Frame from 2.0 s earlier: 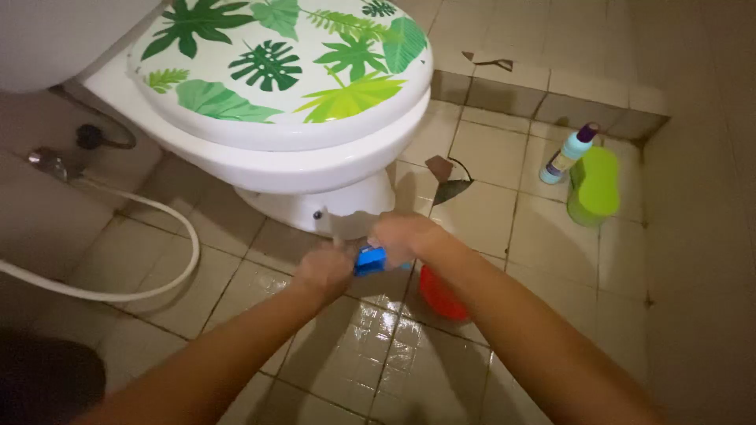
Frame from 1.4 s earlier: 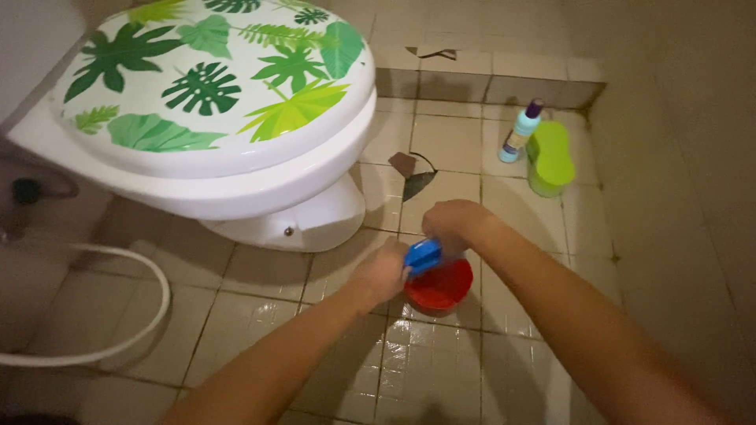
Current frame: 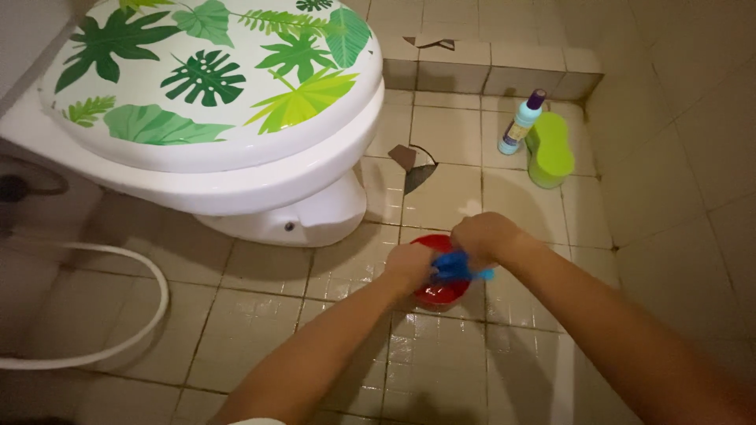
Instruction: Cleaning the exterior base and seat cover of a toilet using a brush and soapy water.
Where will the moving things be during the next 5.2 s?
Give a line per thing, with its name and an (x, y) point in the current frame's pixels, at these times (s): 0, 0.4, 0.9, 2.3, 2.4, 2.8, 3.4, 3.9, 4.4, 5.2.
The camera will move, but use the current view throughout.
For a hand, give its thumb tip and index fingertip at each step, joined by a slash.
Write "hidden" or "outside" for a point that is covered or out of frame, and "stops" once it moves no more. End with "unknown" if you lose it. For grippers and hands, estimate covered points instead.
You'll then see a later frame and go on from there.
blue scrub brush: (456, 268) (453, 262) (445, 228) (319, 219) (318, 216) (323, 215) (333, 210) (314, 224) (226, 232) (301, 214)
left hand: (433, 274)/(433, 266) (429, 275)/(432, 266) (430, 239)/(424, 223) (309, 224)/(309, 221) (306, 221)/(301, 215) (309, 224)/(300, 220) (319, 222)/(302, 212) (292, 222)/(271, 212) (219, 248)/(187, 248) (290, 220)/(286, 202)
right hand: (476, 262)/(472, 255) (464, 267)/(464, 249) (464, 225)/(468, 212) (351, 235)/(331, 226) (349, 230)/(336, 223) (360, 223)/(351, 219) (366, 219)/(359, 213) (340, 237)/(333, 234) (252, 253)/(243, 245) (307, 259)/(303, 242)

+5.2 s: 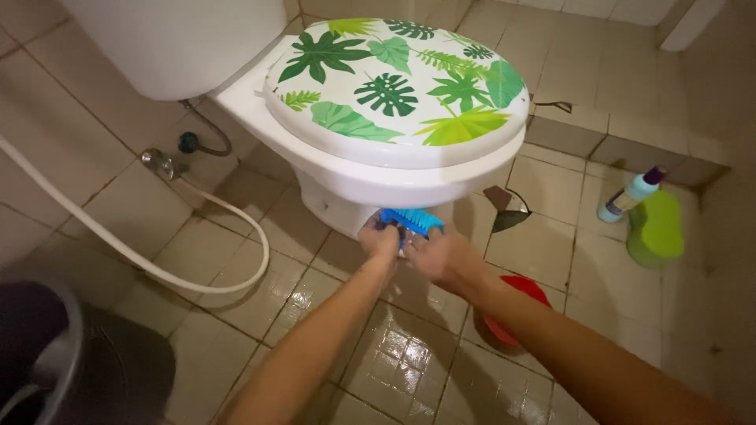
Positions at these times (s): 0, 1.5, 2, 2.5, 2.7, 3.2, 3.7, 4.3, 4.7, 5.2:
blue scrub brush: (410, 223) (396, 240) (391, 253) (370, 240) (357, 233) (375, 239) (361, 232) (393, 245) (382, 231) (362, 218)
left hand: (392, 227)/(392, 211) (385, 225)/(390, 231) (388, 251)/(385, 251) (362, 231)/(357, 231) (345, 233)/(341, 236) (359, 226)/(364, 218) (349, 231)/(350, 225) (381, 246)/(385, 248) (368, 218)/(379, 230) (344, 225)/(343, 207)
right hand: (413, 262)/(414, 246) (371, 268)/(381, 257) (387, 278)/(397, 272) (379, 253)/(384, 251) (369, 245)/(374, 243) (386, 251)/(392, 246) (374, 246)/(380, 246) (399, 262)/(400, 249) (380, 247)/(388, 248) (372, 232)/(378, 238)

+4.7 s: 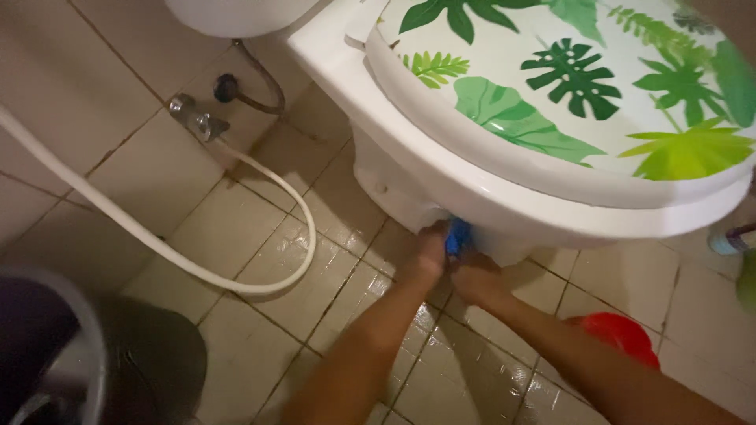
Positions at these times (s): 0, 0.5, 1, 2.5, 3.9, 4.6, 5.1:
blue scrub brush: (457, 237) (434, 216) (435, 211) (448, 220) (444, 214) (433, 203) (462, 227)
left hand: (446, 221)/(454, 236) (414, 225)/(415, 202) (425, 215)/(417, 208) (428, 214)/(419, 194) (424, 214)/(433, 214) (411, 246)/(428, 236) (450, 226)/(458, 232)
right hand: (451, 256)/(457, 256) (443, 235)/(446, 241) (448, 221)/(456, 222) (442, 263)/(446, 231) (429, 301)/(402, 269) (425, 249)/(406, 232) (469, 262)/(443, 244)

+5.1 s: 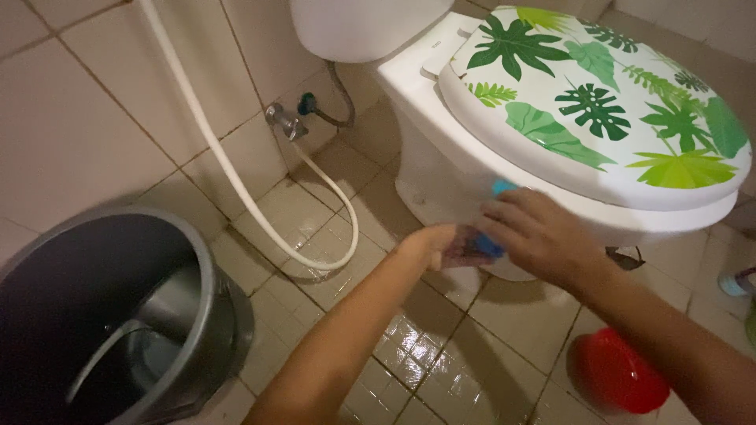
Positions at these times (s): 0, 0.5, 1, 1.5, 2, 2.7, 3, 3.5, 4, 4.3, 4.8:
blue scrub brush: (494, 222) (516, 243) (547, 247) (561, 262) (548, 266) (551, 265) (526, 267) (524, 264) (509, 276) (501, 277) (485, 274)
left hand: (480, 230)/(486, 236) (492, 243)/(494, 245) (531, 269)/(537, 270) (523, 263)/(520, 265) (516, 255)/(516, 243) (531, 265)/(525, 246) (509, 271)/(504, 260) (499, 267)/(496, 263) (488, 271)/(485, 274) (477, 269)/(477, 266) (474, 265)/(468, 261)
right hand: (502, 238)/(484, 218) (533, 260)/(513, 249) (547, 254)/(535, 248) (581, 278)/(566, 267) (584, 292)/(571, 283) (576, 281)/(573, 267) (558, 285)/(552, 273) (553, 284)/(546, 261) (540, 294)/(526, 276) (531, 296)/(511, 275) (511, 291)/(504, 277)

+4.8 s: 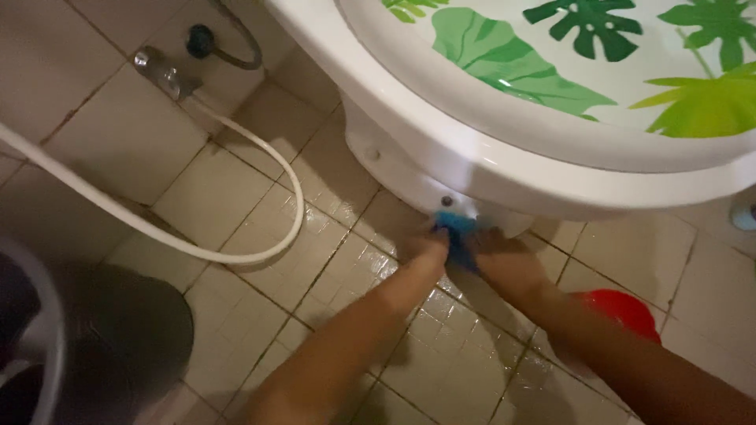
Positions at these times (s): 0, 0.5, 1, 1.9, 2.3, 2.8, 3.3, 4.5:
blue scrub brush: (456, 237) (452, 218) (479, 236) (520, 227) (497, 223) (477, 224) (460, 219) (571, 237)
left hand: (445, 226)/(438, 221) (445, 198)/(440, 195) (473, 235)/(460, 237) (495, 212)/(485, 201) (469, 184)/(469, 180) (462, 180)/(459, 177) (450, 200)/(449, 190) (537, 234)/(535, 240)
right hand: (485, 259)/(477, 243) (466, 242)/(468, 226) (514, 259)/(500, 250) (564, 270)/(550, 251) (516, 273)/(498, 253) (495, 268)/(472, 243) (474, 259)/(457, 240) (625, 281)/(616, 270)

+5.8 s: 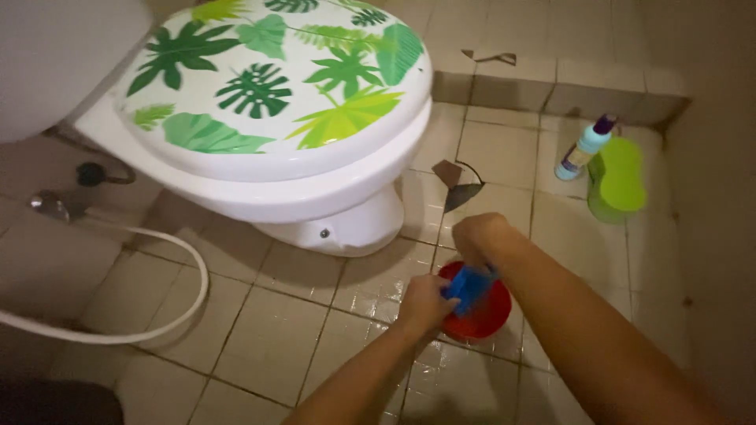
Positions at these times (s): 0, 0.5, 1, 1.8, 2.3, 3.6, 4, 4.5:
blue scrub brush: (469, 287) (471, 288) (419, 234) (380, 220) (385, 214) hidden (376, 228) (379, 240)
left hand: (458, 304)/(455, 293) (451, 306)/(446, 297) (401, 257)/(403, 240) (364, 240)/(366, 237) (381, 245)/(383, 237) (412, 230)/(413, 226) (406, 234)/(405, 225) (409, 244)/(409, 236)
right hand: (473, 268)/(472, 254) (498, 296)/(496, 275) (440, 242)/(445, 224) (411, 241)/(415, 237) (406, 238)/(409, 229) (395, 244)/(397, 215) (407, 243)/(410, 215) (414, 242)/(419, 216)

